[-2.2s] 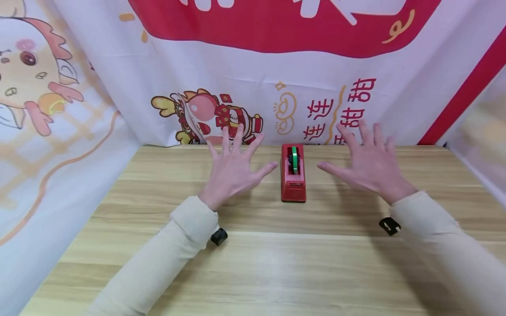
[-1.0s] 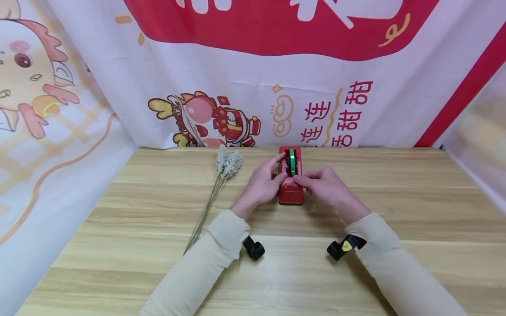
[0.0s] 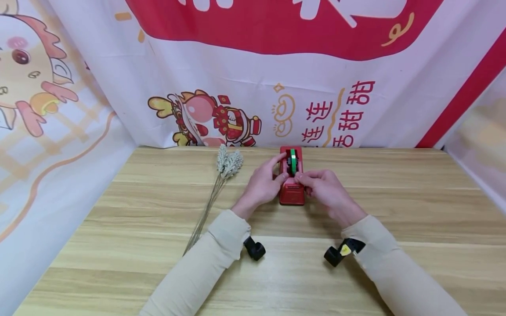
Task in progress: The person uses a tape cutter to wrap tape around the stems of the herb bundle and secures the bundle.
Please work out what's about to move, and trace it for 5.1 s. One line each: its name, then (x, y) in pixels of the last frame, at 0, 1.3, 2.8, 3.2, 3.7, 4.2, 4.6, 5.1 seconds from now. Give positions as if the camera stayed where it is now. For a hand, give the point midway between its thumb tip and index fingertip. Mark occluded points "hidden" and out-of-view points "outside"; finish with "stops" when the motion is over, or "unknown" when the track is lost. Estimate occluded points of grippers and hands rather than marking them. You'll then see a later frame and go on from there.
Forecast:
clear tape strip: hidden (296, 176) (296, 179) (296, 182) (296, 183) (296, 185) (297, 189) (296, 192)
right hand: (292, 176) (292, 177) (292, 183) (291, 186) (291, 189) (293, 191) (294, 196) (292, 200)

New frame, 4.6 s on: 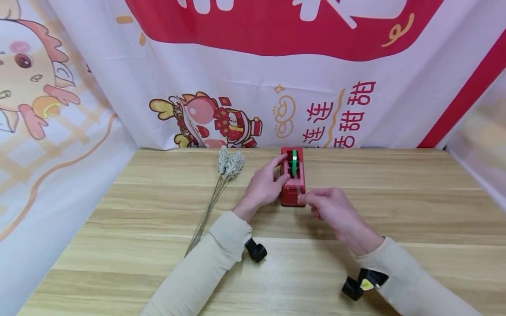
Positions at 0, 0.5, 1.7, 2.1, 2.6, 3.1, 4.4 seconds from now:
clear tape strip: (298, 190) (298, 193) (298, 201) (297, 202) (297, 204) (297, 207) (300, 201)
right hand: (295, 197) (294, 201) (296, 215) (296, 218) (296, 220) (294, 227) (299, 219)

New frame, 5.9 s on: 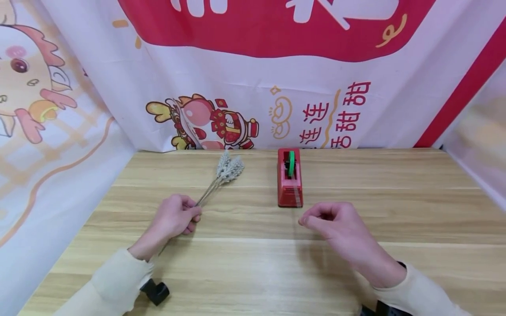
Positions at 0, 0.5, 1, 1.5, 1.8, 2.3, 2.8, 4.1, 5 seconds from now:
dried herb bundle: (210, 190) (200, 183) (211, 186) (231, 197) (248, 206) (277, 205) (300, 201) (315, 199) (316, 206)
clear tape strip: (297, 200) (299, 196) (302, 186) (305, 169) (300, 165) (295, 166) (296, 174) (297, 196) (297, 197)
left hand: (197, 210) (181, 198) (186, 200) (200, 206) (218, 210) (244, 209) (271, 206) (285, 205) (289, 209)
right hand: (296, 220) (300, 212) (309, 180) (307, 149) (305, 143) (297, 143) (298, 161) (295, 213) (293, 213)

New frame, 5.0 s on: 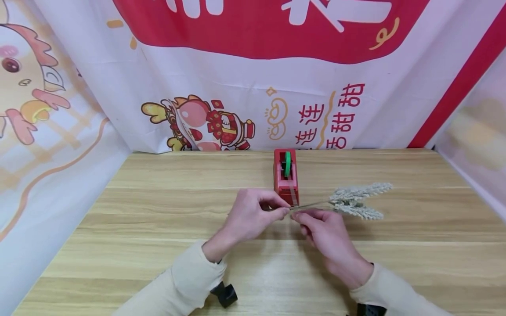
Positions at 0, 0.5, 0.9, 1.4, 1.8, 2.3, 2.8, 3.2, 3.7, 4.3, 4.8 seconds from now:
dried herb bundle: (312, 205) (311, 207) (311, 208) (310, 208) (310, 210) (304, 212) (303, 209) stops
right hand: (290, 213) (292, 211) (293, 212) (292, 214) (280, 229) (301, 201) (303, 211) (304, 216) (304, 213) stops

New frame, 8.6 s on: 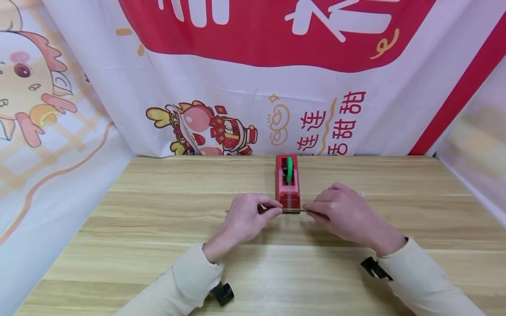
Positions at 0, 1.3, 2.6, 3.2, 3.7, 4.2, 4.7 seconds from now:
left hand: (278, 208) (277, 209) (274, 207) (274, 203) (273, 205) (272, 202) (270, 201)

